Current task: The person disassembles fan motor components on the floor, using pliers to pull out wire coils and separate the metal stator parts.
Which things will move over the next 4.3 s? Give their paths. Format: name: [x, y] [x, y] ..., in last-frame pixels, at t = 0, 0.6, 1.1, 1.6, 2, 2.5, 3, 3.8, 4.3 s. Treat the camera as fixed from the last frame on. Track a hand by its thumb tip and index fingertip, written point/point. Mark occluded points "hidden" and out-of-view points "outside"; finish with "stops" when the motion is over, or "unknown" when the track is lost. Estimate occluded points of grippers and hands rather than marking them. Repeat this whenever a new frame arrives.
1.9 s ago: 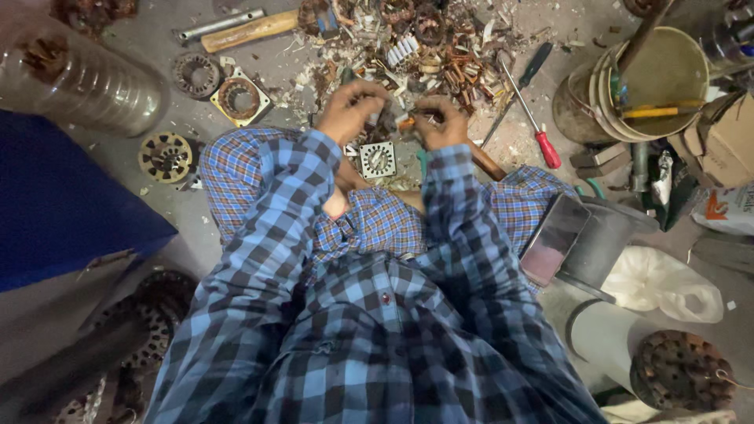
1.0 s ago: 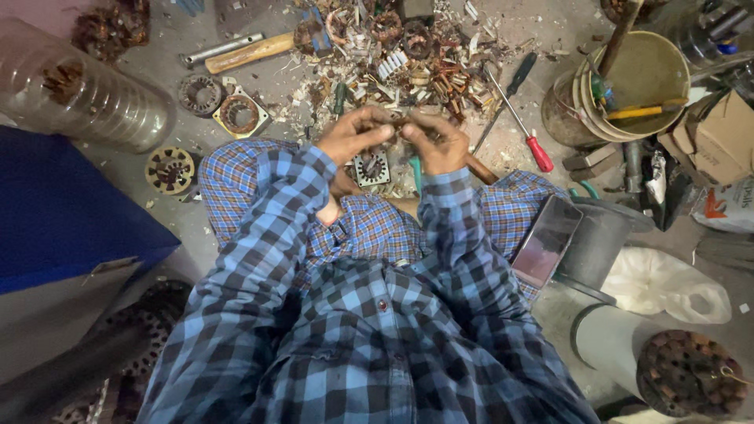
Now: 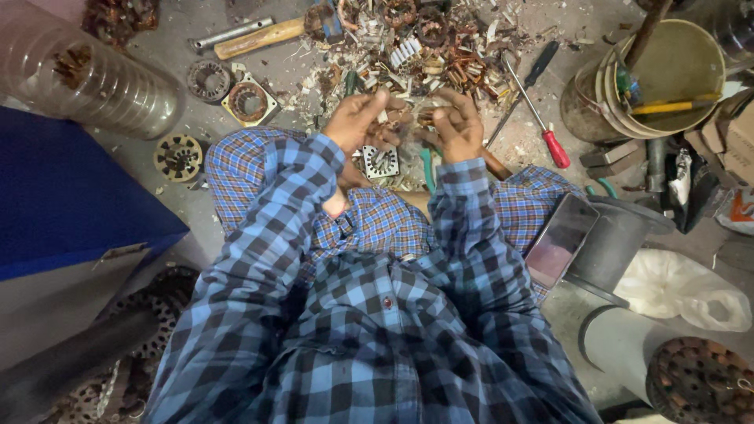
bunch of copper coil pieces: [398, 114] [393, 117] [402, 110] [391, 93] [360, 80] [315, 77] [338, 85] [404, 110] [358, 86]
left hand: [384, 93]/[400, 106] [392, 104]/[397, 118] [399, 117]/[402, 117] [380, 94]/[387, 99] [342, 71]/[349, 75] [299, 70]/[311, 68] [313, 56]/[339, 84] [407, 119]/[401, 114] [353, 58]/[352, 58]
right hand: [435, 113]/[438, 95] [385, 135]/[397, 119] [419, 115]/[409, 124] [422, 117]/[420, 104] [488, 97]/[492, 91] [381, 138]/[389, 129] [400, 128]/[404, 125] [420, 107]/[422, 90] [419, 137]/[422, 136]

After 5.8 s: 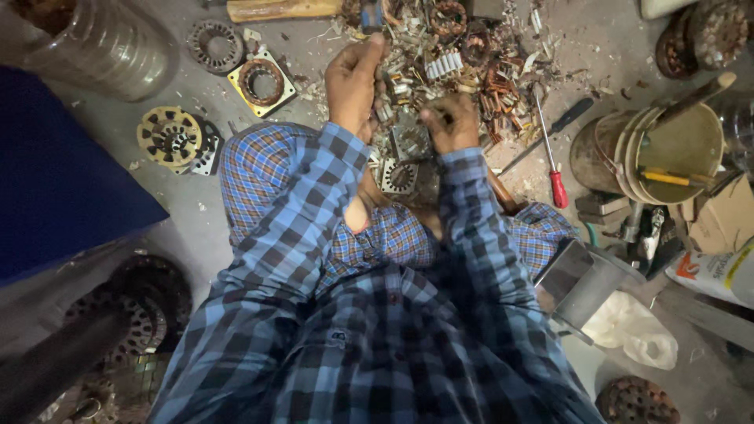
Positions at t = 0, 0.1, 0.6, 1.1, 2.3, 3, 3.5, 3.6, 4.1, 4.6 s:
bunch of copper coil pieces: hidden hidden hidden hidden [451, 108] [466, 147] [454, 145] [456, 139] [428, 113] [355, 76]
left hand: [378, 37]/[384, 55] [373, 36]/[385, 50] [388, 46]/[389, 56] [416, 73]/[414, 65] [451, 108]/[451, 111] [466, 166]/[472, 143] [461, 132]/[480, 122] [462, 136]/[479, 116] [433, 93]/[444, 85] [320, 27]/[347, 41]
right hand: [420, 116]/[424, 107] [419, 123]/[426, 107] [408, 109]/[411, 100] [421, 120]/[430, 106] [496, 152]/[492, 134] [491, 156]/[491, 146] [483, 142]/[472, 143] [468, 144]/[465, 143] [464, 156]/[482, 140] [424, 119]/[426, 105]

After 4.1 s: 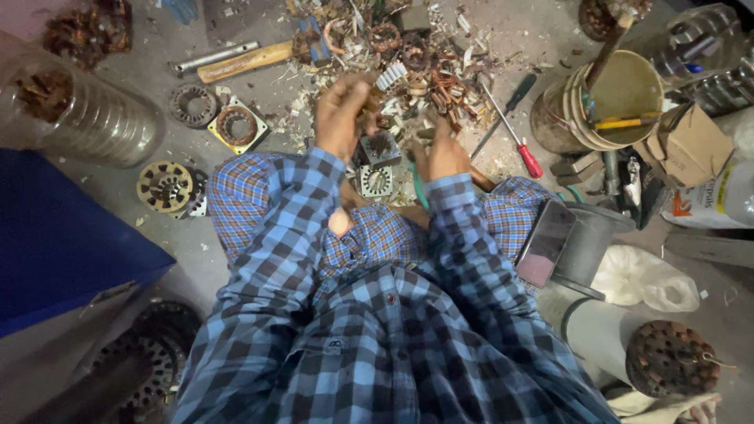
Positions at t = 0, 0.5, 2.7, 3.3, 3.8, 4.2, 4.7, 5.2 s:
teal-handled pliers: [419, 186] [419, 186] [419, 186] [419, 186] [419, 186] [419, 186] [423, 156] [420, 141]
bunch of copper coil pieces: [368, 104] [291, 81] [104, 59] hidden hidden hidden hidden hidden
tied copper wire bundle: hidden hidden hidden [376, 136] [360, 123] [346, 113] [357, 95] [371, 116]
left hand: [366, 85]/[374, 77] [251, 47]/[278, 54] [141, 55]/[141, 63] [368, 141]/[365, 128] [352, 124]/[350, 116] [335, 99]/[338, 90] [355, 120]/[346, 83] [373, 126]/[366, 107]
right hand: [413, 137]/[425, 120] [374, 118]/[373, 105] [421, 135]/[416, 131] [394, 139]/[397, 119] [25, 98]/outside [402, 165]/[418, 156] [428, 182]/[429, 167] [438, 171]/[425, 142]

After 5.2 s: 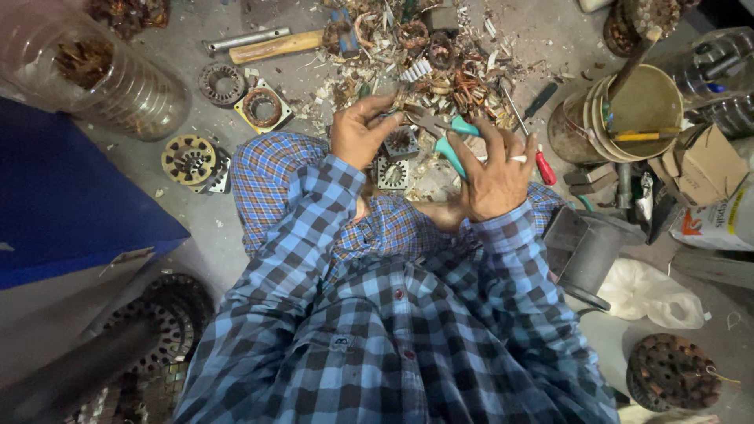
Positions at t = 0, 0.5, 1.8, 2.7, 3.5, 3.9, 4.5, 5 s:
teal-handled pliers: [445, 134] [454, 131] [467, 147] [450, 158] [452, 176] [461, 159] [468, 154] [475, 158]
tied copper wire bundle: [396, 108] [402, 108] [406, 121] [407, 125] [414, 132] [413, 123] [414, 127] [419, 133]
left hand: [398, 119]/[392, 100] [401, 125]/[396, 105] [403, 137]/[397, 121] [397, 142]/[396, 129] [403, 145]/[407, 133] [405, 141]/[406, 119] [413, 151]/[407, 120] [418, 156]/[417, 135]
right hand: [461, 165]/[451, 135] [472, 157]/[461, 133] [473, 187]/[467, 155] [452, 202]/[452, 160] [452, 206]/[448, 212] [454, 191]/[461, 168] [480, 174]/[478, 153] [472, 182]/[486, 155]

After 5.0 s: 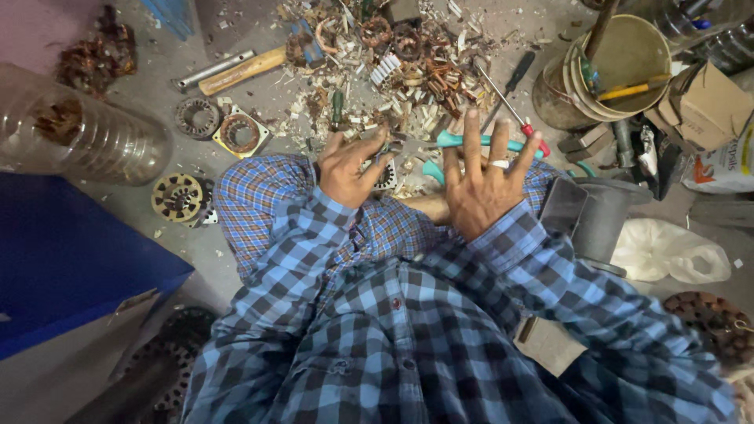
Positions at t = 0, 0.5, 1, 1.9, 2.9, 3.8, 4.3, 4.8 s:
teal-handled pliers: [441, 151] [435, 173] [418, 179] [409, 178] [397, 203] [410, 182] stops
tied copper wire bundle: [384, 133] [387, 140] [378, 137] [365, 142] [364, 144] [400, 137] [384, 133] [391, 139]
left hand: [387, 157]/[382, 136] [385, 158]/[382, 140] [374, 135]/[375, 131] [350, 130]/[363, 135] [345, 125]/[351, 150] [395, 152]/[392, 130] [370, 134]/[370, 115] [382, 143]/[381, 125]
right hand: [444, 175]/[454, 145] [442, 205]/[439, 187] [416, 208]/[414, 205] [413, 212]/[402, 192] [406, 219]/[396, 227] [410, 159]/[415, 138] [450, 129]/[441, 126] [403, 152]/[406, 135]

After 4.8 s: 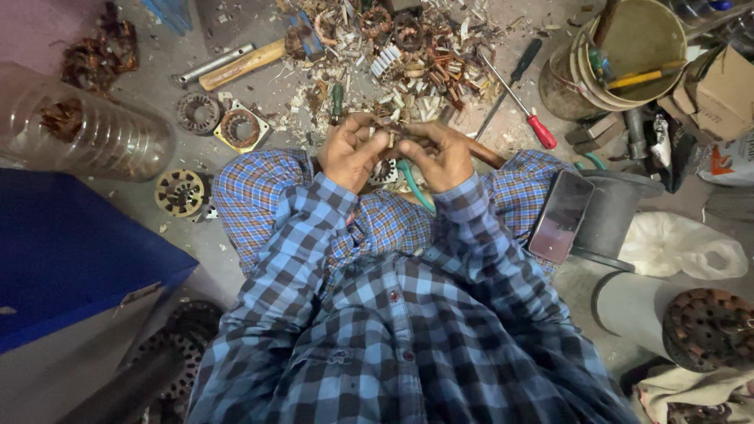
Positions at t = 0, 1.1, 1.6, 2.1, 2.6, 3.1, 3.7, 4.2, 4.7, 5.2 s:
tied copper wire bundle: [391, 133] [401, 142] [407, 158] [405, 155] [407, 147] [405, 155] [380, 151] [393, 150] [396, 145] [378, 139]
left hand: [382, 137]/[381, 118] [393, 149]/[393, 137] [402, 167]/[404, 155] [401, 161]/[398, 149] [403, 154]/[396, 143] [406, 166]/[406, 149] [375, 136]/[383, 137] [391, 152]/[394, 153] [390, 146]/[394, 148] [368, 130]/[376, 129]
right hand: [403, 146]/[407, 128] [412, 160]/[414, 138] [419, 155]/[415, 161] [418, 156]/[410, 160] [416, 148]/[410, 159] [420, 154]/[414, 163] [443, 145]/[447, 137] [402, 154]/[403, 136] [405, 147]/[405, 134] [408, 155]/[418, 123]

